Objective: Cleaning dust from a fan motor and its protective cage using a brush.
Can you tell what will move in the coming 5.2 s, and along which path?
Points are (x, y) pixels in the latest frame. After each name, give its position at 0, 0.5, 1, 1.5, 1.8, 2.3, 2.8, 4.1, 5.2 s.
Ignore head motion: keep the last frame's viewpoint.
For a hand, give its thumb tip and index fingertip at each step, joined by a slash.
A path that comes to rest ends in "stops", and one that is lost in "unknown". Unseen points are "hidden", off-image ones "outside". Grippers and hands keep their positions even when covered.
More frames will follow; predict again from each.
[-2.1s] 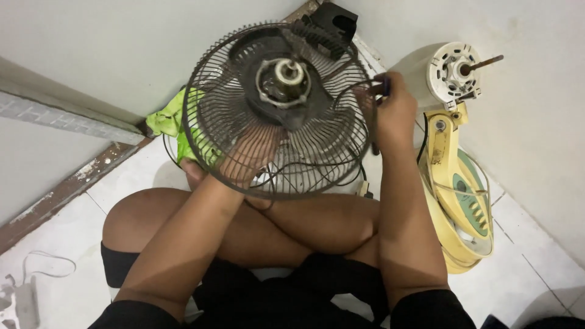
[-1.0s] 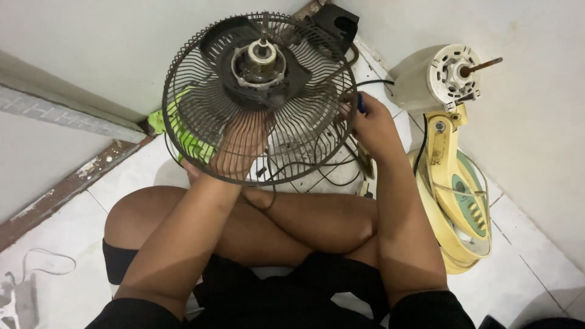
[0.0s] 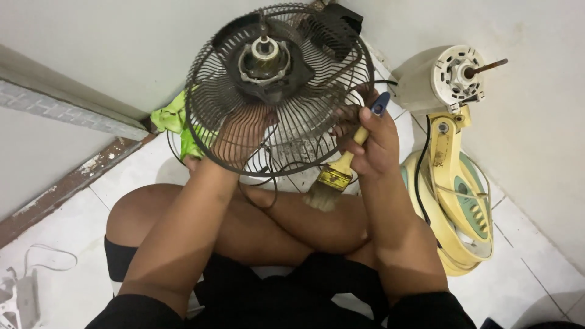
black wire fan cage with motor shaft: (279, 88) (283, 87) (288, 101) (295, 100) (301, 99) (301, 97) (304, 96) (302, 89) (268, 80)
yellow paintbrush with blue tip: (346, 157) (340, 158) (334, 153) (327, 154) (340, 148) (342, 149) (353, 146) (369, 135) (353, 133)
left hand: (275, 106)/(274, 82) (308, 111)/(297, 92) (308, 124)/(304, 127) (305, 119)/(306, 117) (310, 129)/(306, 127) (319, 139)/(318, 115) (298, 125)/(300, 125) (289, 115)/(287, 119) (283, 120)/(292, 110)
right hand: (366, 113)/(363, 94) (363, 112)/(362, 106) (352, 107)/(354, 108) (351, 107)/(351, 104) (360, 100)/(357, 99) (365, 96)/(357, 98) (365, 98)/(367, 101) (380, 102)/(369, 99) (324, 123)/(323, 89)

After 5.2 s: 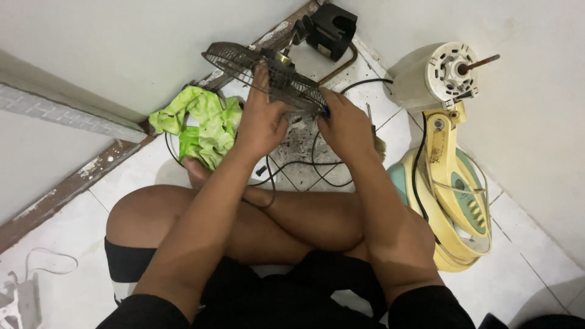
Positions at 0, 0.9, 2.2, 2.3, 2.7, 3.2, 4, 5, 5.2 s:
black wire fan cage with motor shaft: (269, 79) (290, 84) (292, 84) (293, 84) (291, 81) (296, 74) (300, 69) (299, 76) (297, 76)
yellow paintbrush with blue tip: (352, 130) (358, 98) (371, 93) (368, 95) (376, 110) (374, 112) (395, 114) (350, 101) (356, 91)
left hand: (284, 118)/(292, 107) (257, 98)/(228, 82) (281, 105)/(288, 99) (288, 110)/(298, 98) (294, 111)/(306, 106) (269, 87)/(268, 86) (277, 94)/(273, 90) (282, 98)/(276, 104) (282, 98)/(278, 103)
right hand: (324, 120)/(323, 87) (352, 101)/(352, 83) (362, 95)/(367, 81) (361, 92)/(364, 76) (356, 90)/(360, 73) (351, 89)/(363, 75) (410, 97)/(408, 104) (361, 102)/(358, 99) (358, 98)/(360, 90)

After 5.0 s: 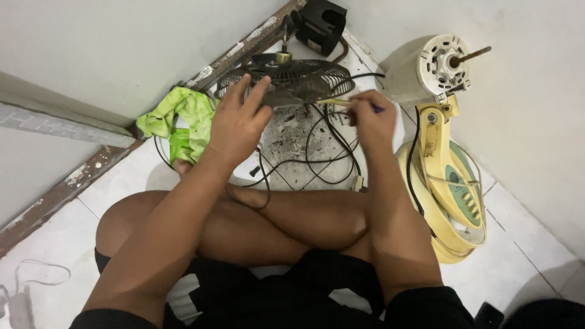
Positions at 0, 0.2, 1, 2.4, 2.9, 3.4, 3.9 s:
yellow paintbrush with blue tip: (340, 102) (346, 92) (327, 88) (346, 89) (338, 81) (354, 88) (370, 100)
right hand: (351, 102)/(348, 100) (348, 98)/(350, 90) (343, 89)/(343, 88) (368, 84)/(367, 83) (351, 82)/(355, 80) (388, 85)/(384, 88) (402, 96)/(396, 98)

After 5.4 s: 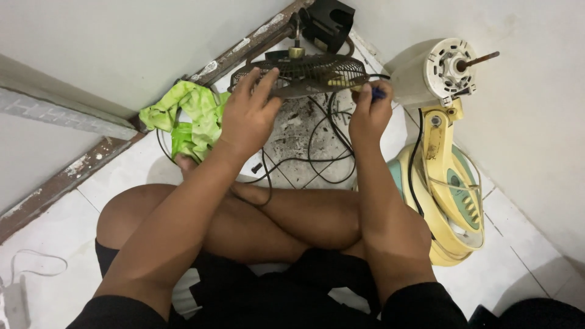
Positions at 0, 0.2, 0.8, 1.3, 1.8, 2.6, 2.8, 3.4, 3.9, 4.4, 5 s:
yellow paintbrush with blue tip: (349, 86) (353, 82) (347, 86) (351, 81) (362, 86) (369, 95) (371, 95) (352, 91) (354, 87) (351, 81) (359, 83)
right hand: (370, 86)/(371, 87) (368, 84)/(370, 83) (364, 86)/(366, 83) (366, 84)/(370, 83) (391, 83)/(389, 84) (401, 89)/(398, 91) (402, 88)/(400, 90) (370, 88)/(369, 88) (373, 88)/(374, 91) (366, 85)/(370, 84) (379, 81)/(379, 82)

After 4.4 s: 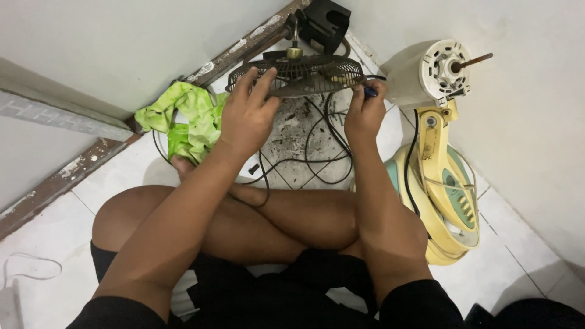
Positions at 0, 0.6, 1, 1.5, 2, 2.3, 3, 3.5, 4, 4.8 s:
yellow paintbrush with blue tip: (347, 82) (355, 84) (377, 92) (390, 94) (357, 100) (344, 99) (388, 98) (393, 123) (388, 123) (384, 119)
left hand: (280, 93)/(272, 99) (275, 93)/(270, 99) (275, 93)/(269, 101) (272, 88)/(265, 98) (271, 90)/(266, 100) (270, 89)/(266, 99) (266, 82)/(261, 89) (278, 100)/(275, 103) (295, 119)/(303, 112) (272, 97)/(261, 97)
right hand: (362, 86)/(367, 85) (375, 83)/(375, 83) (413, 86)/(408, 89) (419, 93)/(417, 95) (384, 93)/(384, 94) (360, 96)/(362, 97) (377, 98)/(381, 87) (344, 98)/(354, 75) (348, 97)/(353, 83) (352, 93)/(353, 81)

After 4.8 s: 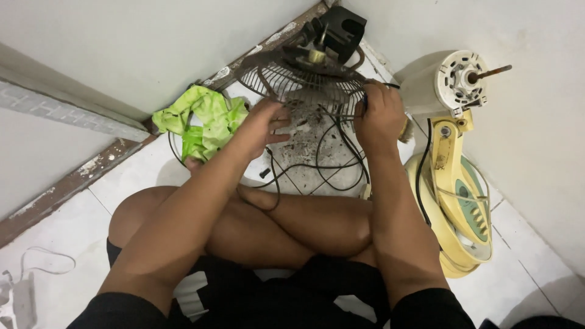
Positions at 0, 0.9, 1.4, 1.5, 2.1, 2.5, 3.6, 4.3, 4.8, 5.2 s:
black wire fan cage with motor shaft: (303, 80) (303, 83) (294, 93) (292, 95) (276, 90) (278, 91) (272, 93) (271, 89) (277, 90) (280, 91)
yellow paintbrush with blue tip: (395, 123) (384, 119) (376, 126) (376, 126) (387, 95) (372, 105) (350, 110) (358, 106) (365, 105) (374, 105)
left hand: (284, 99)/(273, 99) (269, 104)/(292, 91) (259, 92)/(277, 84) (268, 91)/(281, 82) (286, 106)/(274, 92) (272, 120)/(272, 92) (278, 104)/(243, 80) (284, 102)/(278, 75) (275, 118)/(272, 109) (279, 108)/(281, 72)
right hand: (363, 97)/(365, 86) (384, 101)/(378, 95) (377, 100)/(372, 99) (376, 101)/(370, 100) (347, 92)/(385, 75) (358, 101)/(368, 86) (347, 102)/(345, 89) (350, 99)/(355, 84) (354, 103)/(360, 81) (366, 94)/(372, 76)

